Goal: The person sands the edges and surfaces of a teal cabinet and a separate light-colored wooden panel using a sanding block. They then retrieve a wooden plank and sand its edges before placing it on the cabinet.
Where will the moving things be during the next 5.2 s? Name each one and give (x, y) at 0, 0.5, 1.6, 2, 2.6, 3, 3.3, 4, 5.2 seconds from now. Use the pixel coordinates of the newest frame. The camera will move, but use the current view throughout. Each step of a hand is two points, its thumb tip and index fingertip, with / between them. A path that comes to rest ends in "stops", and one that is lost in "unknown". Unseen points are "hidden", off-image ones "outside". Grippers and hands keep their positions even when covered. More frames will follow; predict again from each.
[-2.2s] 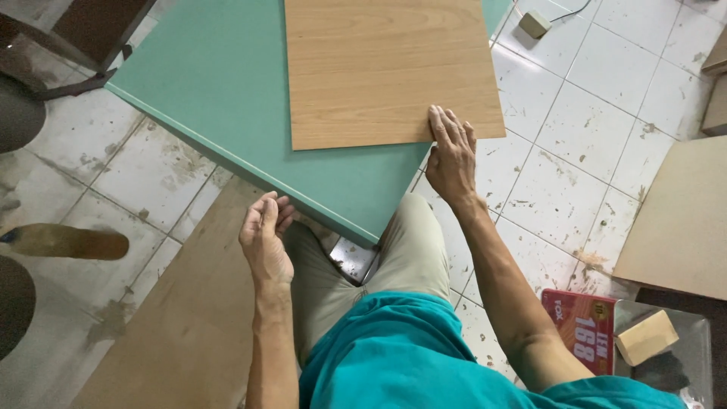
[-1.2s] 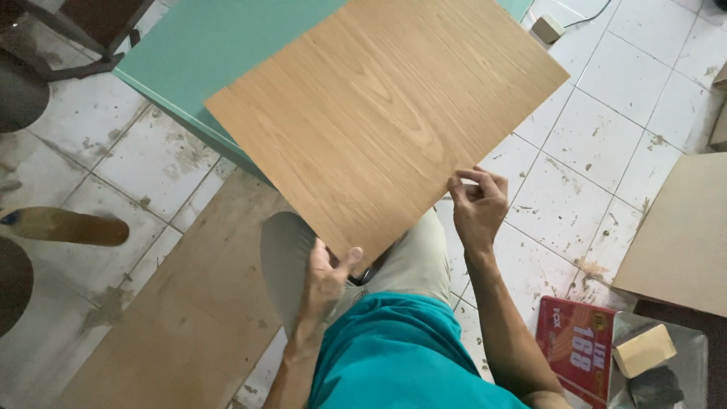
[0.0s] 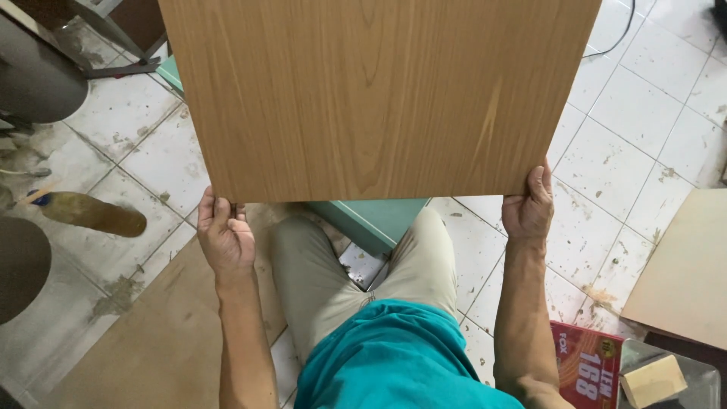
wooden panel with one wood-grain face and one pale face: (378, 80) (379, 82) (359, 76) (299, 47) (380, 68) (408, 93) (411, 98) (398, 93) (402, 42)
left hand: (223, 198)/(214, 185) (224, 195)/(214, 183) (222, 163)/(213, 146) (197, 105)/(209, 103) (322, 160)/(329, 148) (307, 155)/(307, 124) (301, 168)/(299, 109) (311, 124)/(279, 86) (314, 96)/(270, 79)
right hand: (540, 165)/(542, 147) (539, 167)/(542, 150) (540, 152)/(542, 136) (544, 120)/(533, 113) (535, 147)/(502, 140) (482, 160)/(478, 156) (462, 182)/(462, 170) (436, 176)/(449, 173) (445, 171)/(466, 173)

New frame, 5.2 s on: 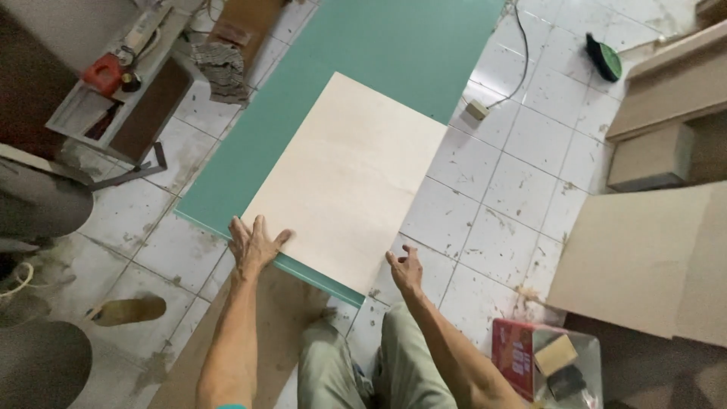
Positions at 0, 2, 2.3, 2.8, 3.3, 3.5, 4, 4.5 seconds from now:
wooden panel with one wood-grain face and one pale face: (344, 180) hidden hidden hidden hidden hidden (335, 147) (335, 147)
right hand: (388, 252)/(404, 246) outside outside outside outside outside outside outside

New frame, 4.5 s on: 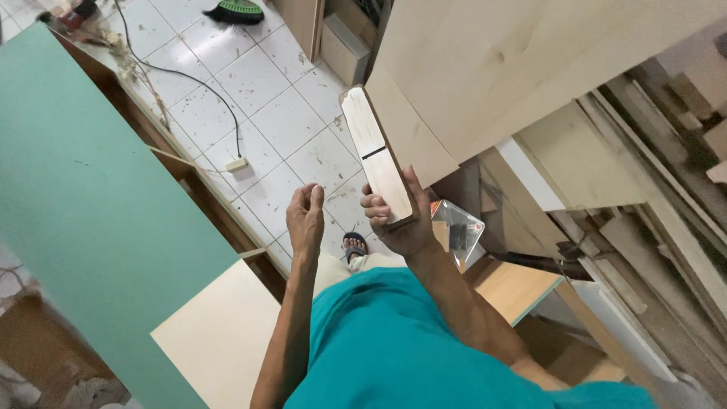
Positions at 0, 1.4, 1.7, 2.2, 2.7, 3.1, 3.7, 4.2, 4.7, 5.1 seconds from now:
wooden panel with one wood-grain face and one pale face: (222, 344) (222, 344) (222, 344) (222, 344) (222, 344) (222, 344) (222, 344) (242, 341) (245, 338) (240, 332)
wooden hand plane: (376, 153) outside outside outside outside outside (392, 389) (372, 365) (369, 360) (365, 347)
left hand: (319, 186)/(317, 183) outside outside outside outside outside outside (337, 343)/(328, 345) (339, 343)/(330, 353) (325, 347)/(315, 344)
right hand: (410, 167)/(365, 184) outside outside outside outside outside (393, 395)/(394, 384) (375, 374)/(372, 355) (371, 359)/(370, 359) (370, 349)/(366, 347)

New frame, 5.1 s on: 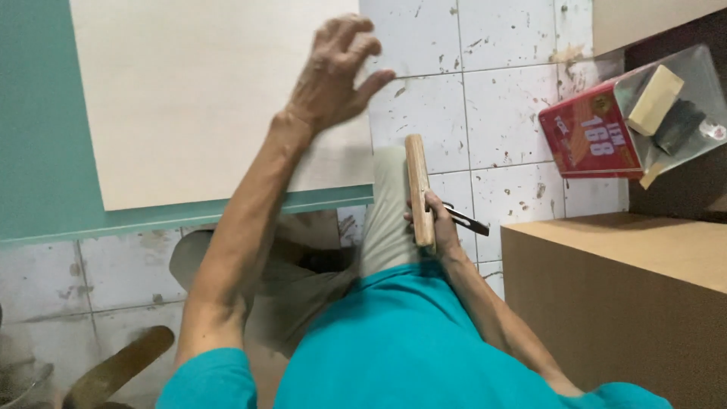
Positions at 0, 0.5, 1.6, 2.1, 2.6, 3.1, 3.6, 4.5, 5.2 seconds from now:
wooden hand plane: (419, 191) (426, 194) (399, 129) (389, 131) outside outside (388, 172) (389, 187) (380, 102)
left hand: (396, 79)/(379, 60) (373, 95)/(367, 28) (344, 83)/outside (345, 80)/outside (343, 79)/outside (343, 81)/outside (344, 36)/outside (334, 11)/outside outside
right hand: (430, 196)/(417, 197) (433, 195)/(422, 194) (391, 157)/(426, 112) (381, 153)/(417, 111) outside outside (376, 193)/(418, 145) (381, 208)/(417, 159) (369, 125)/(411, 93)

